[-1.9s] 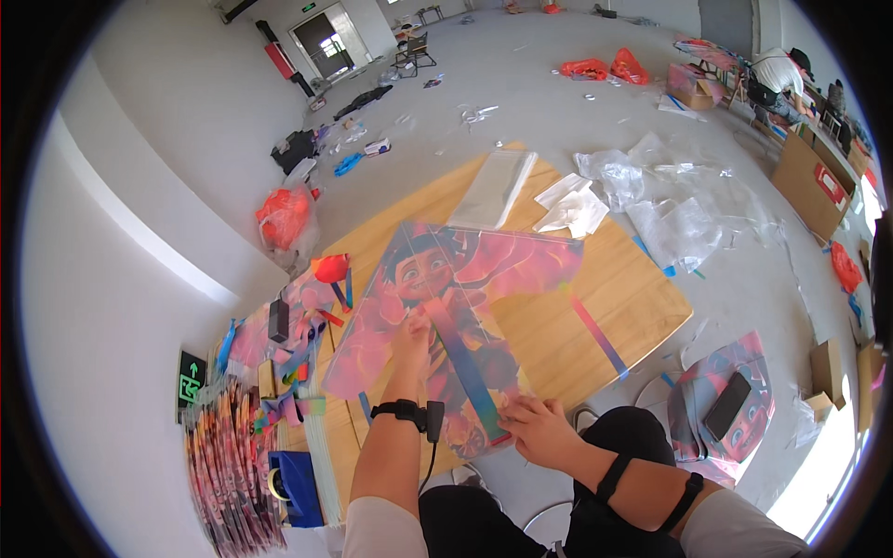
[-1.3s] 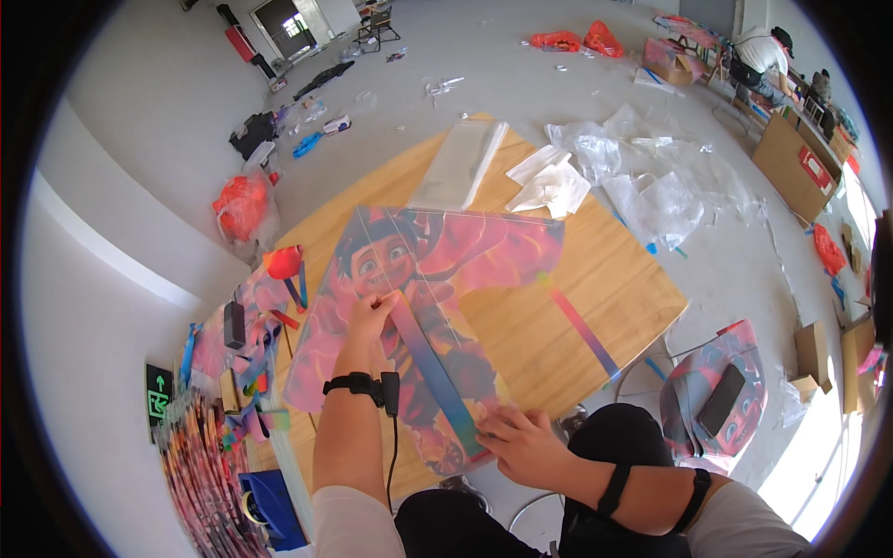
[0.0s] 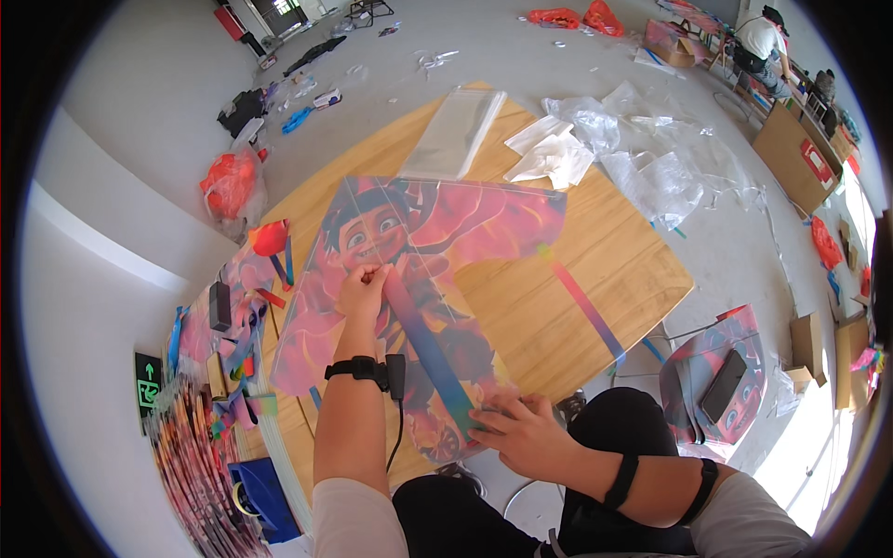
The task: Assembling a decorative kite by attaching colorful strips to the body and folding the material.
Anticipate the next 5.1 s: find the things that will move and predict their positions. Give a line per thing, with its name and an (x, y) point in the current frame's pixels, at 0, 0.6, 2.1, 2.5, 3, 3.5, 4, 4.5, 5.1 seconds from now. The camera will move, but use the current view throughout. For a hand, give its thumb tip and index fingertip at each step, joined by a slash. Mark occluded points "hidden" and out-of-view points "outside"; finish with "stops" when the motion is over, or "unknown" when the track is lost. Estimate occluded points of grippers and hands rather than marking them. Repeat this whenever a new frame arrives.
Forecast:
left hand: (385, 265)/(381, 270) (387, 267)/(381, 269) (424, 296)/(390, 271) (413, 284)/(388, 265) (412, 280)/(389, 261) (391, 285)/(358, 261) (463, 433)/(448, 410) (462, 449)/(474, 428) (469, 448)/(481, 427)
right hand: (505, 448)/(479, 433) (506, 448)/(479, 434) (499, 446)/(480, 437) (500, 447)/(481, 438) (498, 446)/(483, 438) (497, 441)/(477, 434) (499, 427)/(480, 425) (503, 416)/(480, 416) (504, 412)/(479, 406)

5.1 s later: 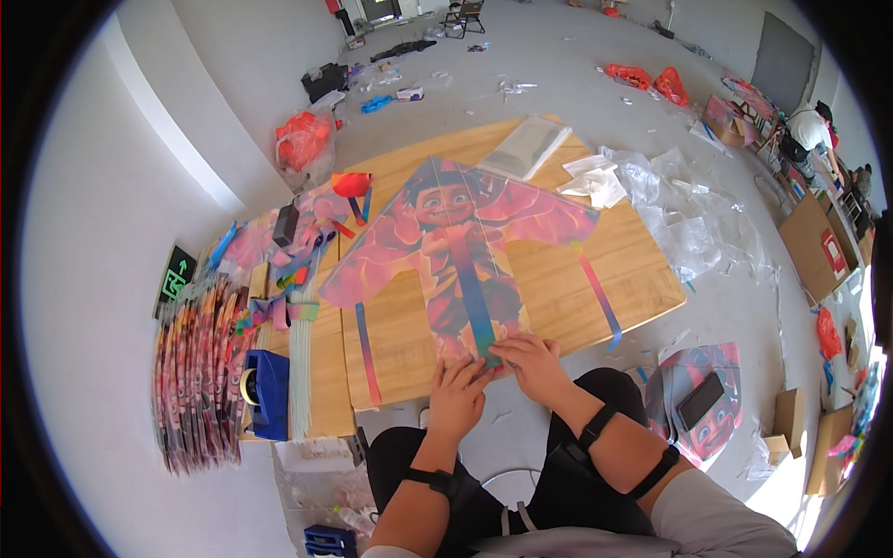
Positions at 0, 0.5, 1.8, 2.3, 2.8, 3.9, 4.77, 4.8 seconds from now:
left hand: (476, 391)/(492, 373) (478, 389)/(489, 370) (470, 385)/(463, 375) (431, 421)/(443, 414) (449, 407)/(461, 404) (382, 367)/(378, 356) (345, 303)/(336, 309) (343, 304)/(335, 310)

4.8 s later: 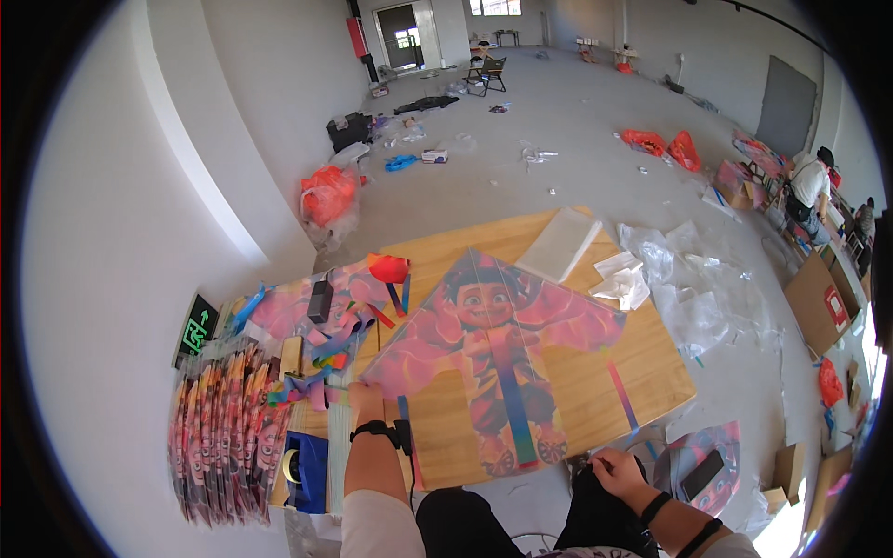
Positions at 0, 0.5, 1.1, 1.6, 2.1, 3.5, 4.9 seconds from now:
cartoon-printed kite: (497, 343) (500, 341) (494, 343) (497, 340) (489, 335) (519, 338) (513, 333)
left hand: (375, 383)/(365, 388) (374, 369)/(358, 365) (360, 358)/(355, 361) (361, 360)/(348, 349) (366, 363)/(351, 349) (510, 323)/(496, 271) (476, 436)/(466, 432)
right hand: (594, 463)/(593, 462) (588, 466)/(590, 464) (585, 468)/(587, 465) (532, 375)/(525, 359) (509, 357)/(504, 343) (509, 308)/(501, 314) (543, 309)/(536, 306)

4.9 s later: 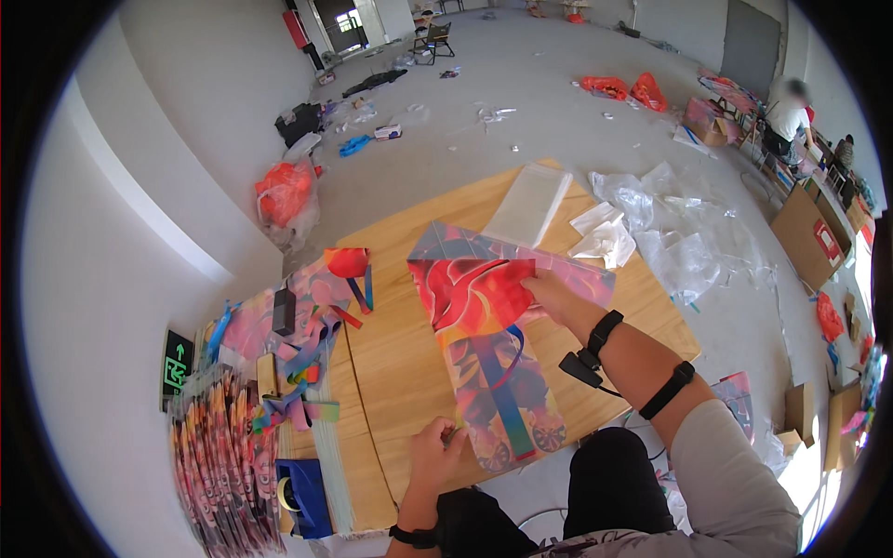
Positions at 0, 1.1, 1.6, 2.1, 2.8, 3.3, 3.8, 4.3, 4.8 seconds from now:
cartoon-printed kite: (488, 314) (502, 301) (508, 298) (509, 301) (513, 300) stops
left hand: (467, 432)/(455, 429) (481, 370)/(473, 350) (499, 356)/(483, 325) (510, 357)/(493, 326) (520, 369)/(501, 338) (522, 369)/(511, 340) stops
right hand: (519, 280)/(511, 277) (577, 265)/(577, 269) (587, 266)/(588, 265) (587, 275)/(587, 275) (593, 279)/(595, 278) (606, 274)/(611, 271) (527, 464)/(520, 425) (528, 501)/(520, 458) (552, 437)/(539, 414)

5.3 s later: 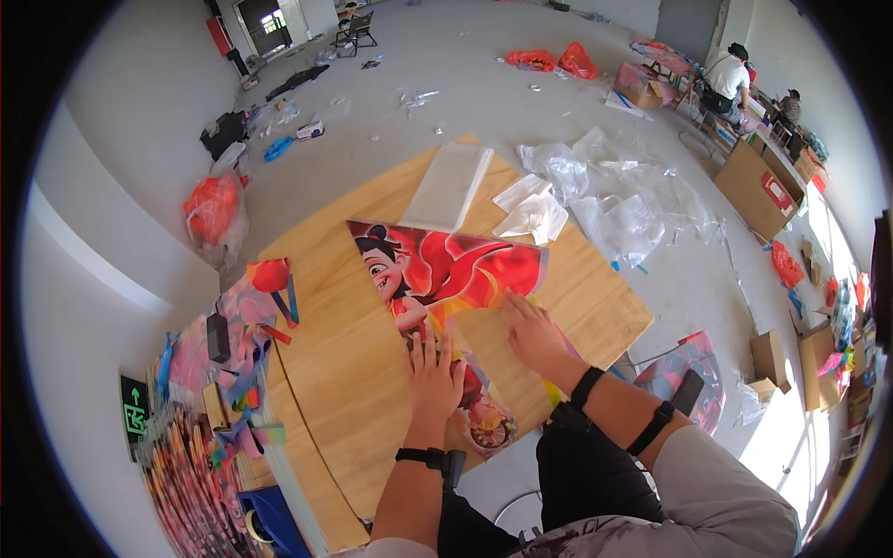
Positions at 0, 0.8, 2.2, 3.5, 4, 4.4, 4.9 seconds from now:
left hand: (461, 362)/(446, 331) (466, 371)/(449, 339) (487, 406)/(469, 370) (512, 469)/(501, 428) (440, 334)/(417, 302) (412, 283)/(380, 267) (382, 243)/(353, 232)
right hand: (514, 331)/(504, 301) (523, 295)/(527, 269) (428, 323)/(409, 303) unknown

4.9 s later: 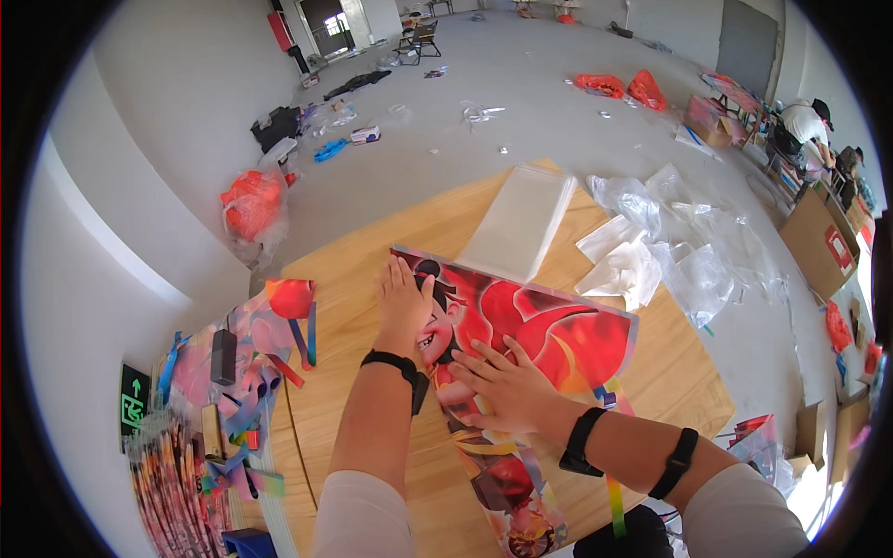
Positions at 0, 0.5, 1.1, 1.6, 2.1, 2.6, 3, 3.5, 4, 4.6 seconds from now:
left hand: (430, 278)/(396, 258) (435, 290)/(416, 259) (481, 538)/(488, 498) outside/(507, 554) outside/(515, 552) outside/(533, 534) (533, 547)/(538, 515) (521, 550)/(514, 523) (501, 528)/(488, 529) (495, 517)/(476, 521)

